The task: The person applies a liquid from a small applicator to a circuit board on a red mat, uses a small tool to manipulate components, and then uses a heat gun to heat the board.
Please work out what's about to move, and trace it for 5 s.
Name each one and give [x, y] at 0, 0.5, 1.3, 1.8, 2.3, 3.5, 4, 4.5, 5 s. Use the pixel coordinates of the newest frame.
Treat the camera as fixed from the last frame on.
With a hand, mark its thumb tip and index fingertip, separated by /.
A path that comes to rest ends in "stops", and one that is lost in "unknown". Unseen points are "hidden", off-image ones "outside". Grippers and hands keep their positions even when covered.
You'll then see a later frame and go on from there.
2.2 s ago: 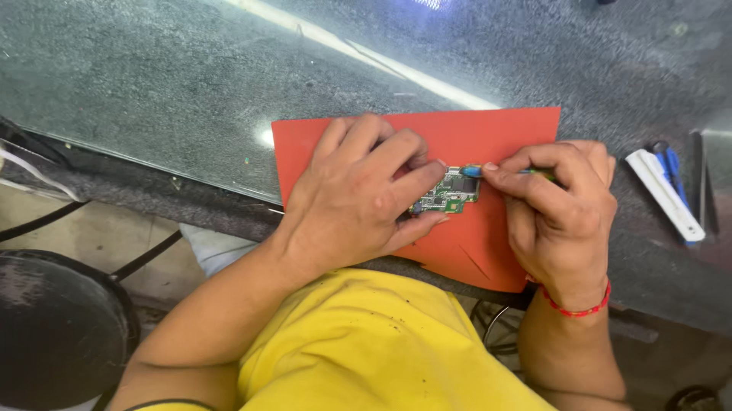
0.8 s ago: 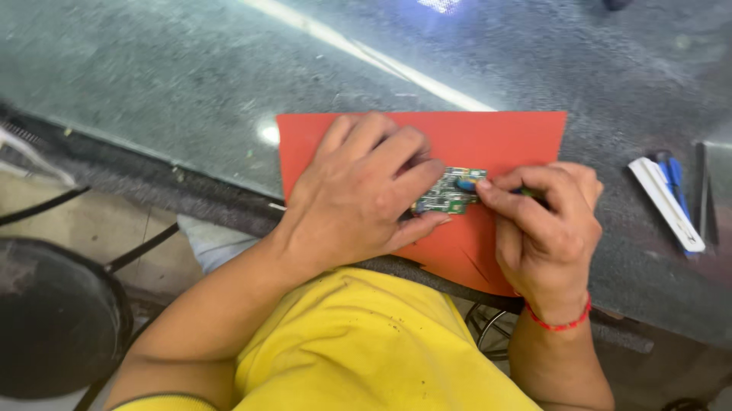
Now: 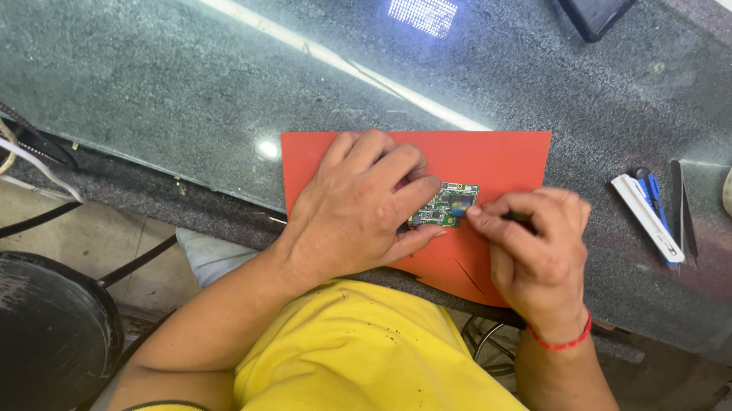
small brush with blue bristles and green handle: [489, 212] [491, 209] [480, 213] [488, 204] [474, 205] [487, 198] [492, 176] [487, 179] [480, 185]
left hand: [435, 235]/[431, 188] [436, 235]/[434, 188] [432, 234]/[430, 188] [435, 235]/[437, 185] [431, 236]/[430, 190] [435, 232]/[431, 187] [431, 212]/[421, 167] [419, 176]/[462, 123] [418, 165]/[449, 123]
right hand: [490, 213]/[475, 213] [494, 211]/[483, 210] [483, 218]/[476, 219] [488, 199]/[478, 199] [484, 203]/[468, 206] [492, 202]/[476, 194] [500, 194]/[473, 182] [486, 192]/[471, 174] [479, 200]/[464, 183]

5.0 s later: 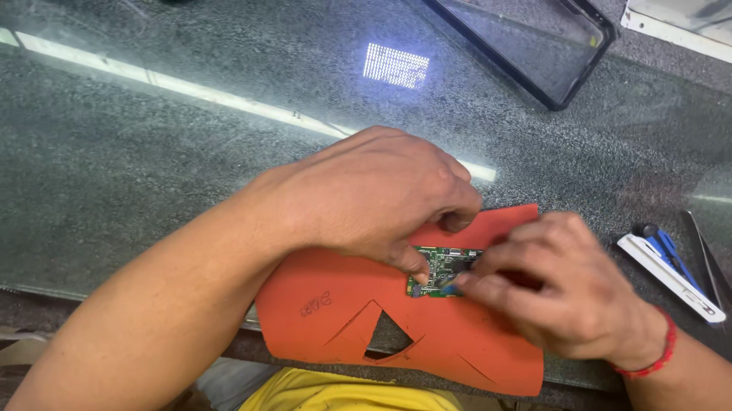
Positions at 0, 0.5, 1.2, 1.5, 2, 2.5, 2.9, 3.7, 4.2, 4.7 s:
small brush with blue bristles and green handle: [482, 280] [480, 284] [504, 271] [496, 286] [501, 269] [499, 272] [500, 262] [505, 275] [495, 269] [493, 278]
left hand: [409, 269]/[435, 224] [408, 269]/[433, 229] [413, 268]/[432, 229] [410, 273]/[434, 232] [411, 273]/[438, 230] [414, 274]/[432, 232] [414, 273]/[435, 233] [413, 273]/[432, 235] [408, 269]/[434, 234] [411, 271]/[440, 238]
right hand: [484, 294]/[463, 281] [479, 290]/[471, 279] [495, 280]/[491, 271] [493, 283]/[502, 280] [494, 270]/[491, 269] [490, 275]/[484, 272] [476, 285]/[477, 283] [496, 282]/[498, 276] [488, 276]/[486, 272] [487, 278]/[489, 277]

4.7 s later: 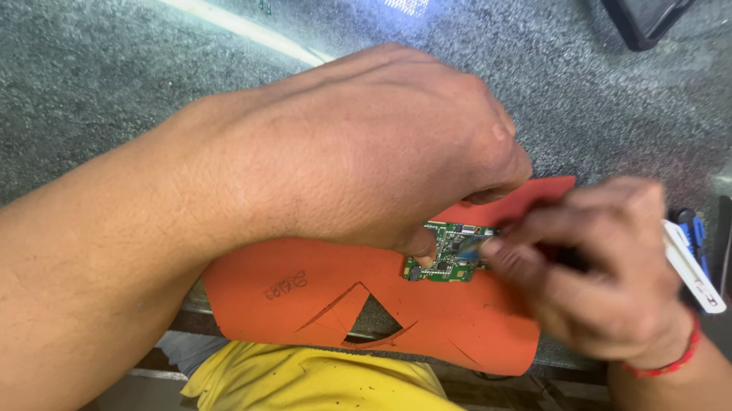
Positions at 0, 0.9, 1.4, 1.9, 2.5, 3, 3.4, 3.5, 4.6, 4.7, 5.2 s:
small brush with blue bristles and green handle: [508, 250] [515, 237] [529, 244] [495, 241] [516, 250] [500, 250] [511, 251] [526, 241] [495, 256] [520, 229] [523, 233]
left hand: [416, 236]/[461, 198] [407, 234]/[433, 190] [421, 236]/[465, 196] [434, 235]/[467, 198] [409, 233]/[446, 181] [413, 232]/[455, 180] [418, 229]/[459, 177] [416, 233]/[454, 182] [423, 233]/[458, 184] [417, 231]/[448, 183] [423, 237]/[461, 185]
right hand: [499, 249]/[505, 249] [497, 256]/[495, 251] [506, 253]/[504, 245] [506, 257]/[491, 238] [487, 268]/[499, 263] [494, 245]/[491, 239] [496, 255]/[517, 256] [512, 248]/[512, 238] [486, 263]/[480, 256] [494, 243]/[491, 239] [493, 256]/[499, 251]

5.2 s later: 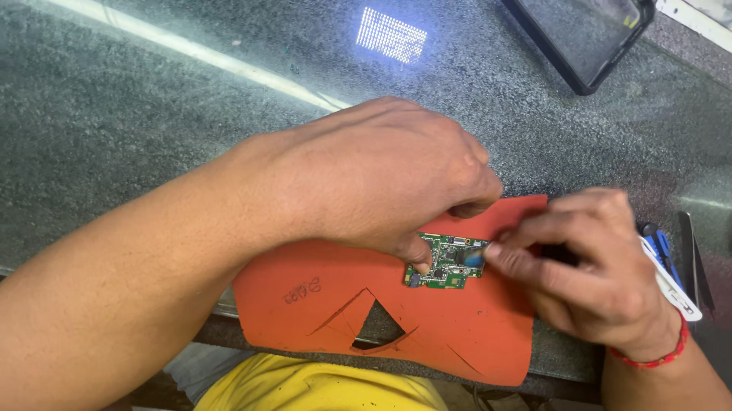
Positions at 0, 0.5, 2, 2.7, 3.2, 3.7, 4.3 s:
small brush with blue bristles and green handle: [510, 251] [500, 272] [504, 266] [509, 245] [494, 246] [503, 241] [482, 266]
left hand: [419, 256]/[450, 209] [420, 257]/[457, 208] [407, 261]/[450, 221] [413, 251]/[436, 204] stops
right hand: [485, 273]/[488, 268] [482, 293]/[482, 280] [502, 264]/[505, 260] [494, 266]/[489, 253] [478, 273]/[474, 263] [482, 263]/[479, 259] [477, 263]/[481, 257]

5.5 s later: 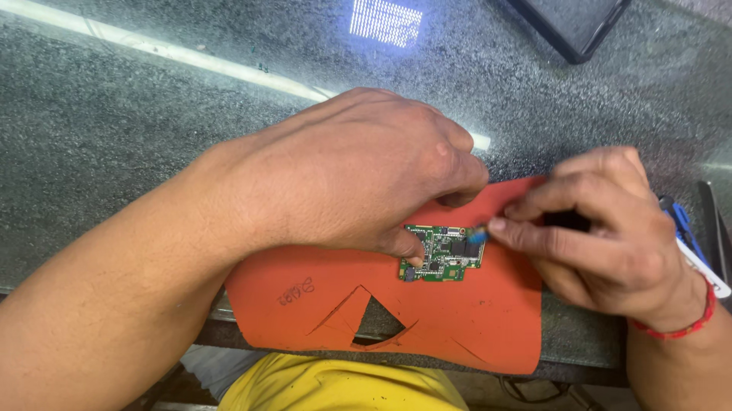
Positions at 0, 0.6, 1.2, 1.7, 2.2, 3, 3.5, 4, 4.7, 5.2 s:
small brush with blue bristles and green handle: [512, 227] [493, 255] [471, 253] [474, 260] [476, 259] [509, 233] [495, 249] [503, 242] [508, 250] [504, 244]
right hand: [500, 240]/[494, 236] [497, 255]/[487, 256] [491, 265]/[465, 249] [477, 257]/[462, 248] [477, 266]/[461, 258] [512, 255]/[489, 261] [490, 273]/[478, 266] [501, 265]/[491, 262] [494, 256]/[493, 247] [497, 251]/[489, 244]

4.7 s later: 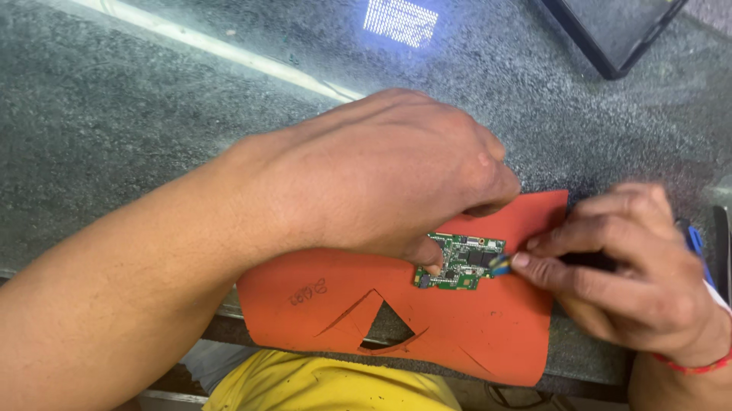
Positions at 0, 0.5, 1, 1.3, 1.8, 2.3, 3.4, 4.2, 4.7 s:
small brush with blue bristles and green handle: [535, 261] [530, 254] [533, 239] [516, 242] [507, 251] [532, 235] [506, 270] [517, 248] [521, 243]
left hand: [428, 251]/[466, 203] [430, 250]/[465, 201] [426, 248]/[457, 201] [419, 251]/[459, 202] [421, 251]/[450, 214] [419, 265]/[445, 202] [418, 259]/[458, 203] [425, 257]/[469, 209] [417, 263]/[462, 212]
right hand: [518, 266]/[521, 257] [521, 261]/[515, 254] [515, 262]/[513, 255] [504, 246]/[503, 241] [497, 256]/[494, 248] [521, 254]/[505, 242] [515, 272]/[503, 264] [510, 252]/[508, 246] [500, 250]/[508, 251]

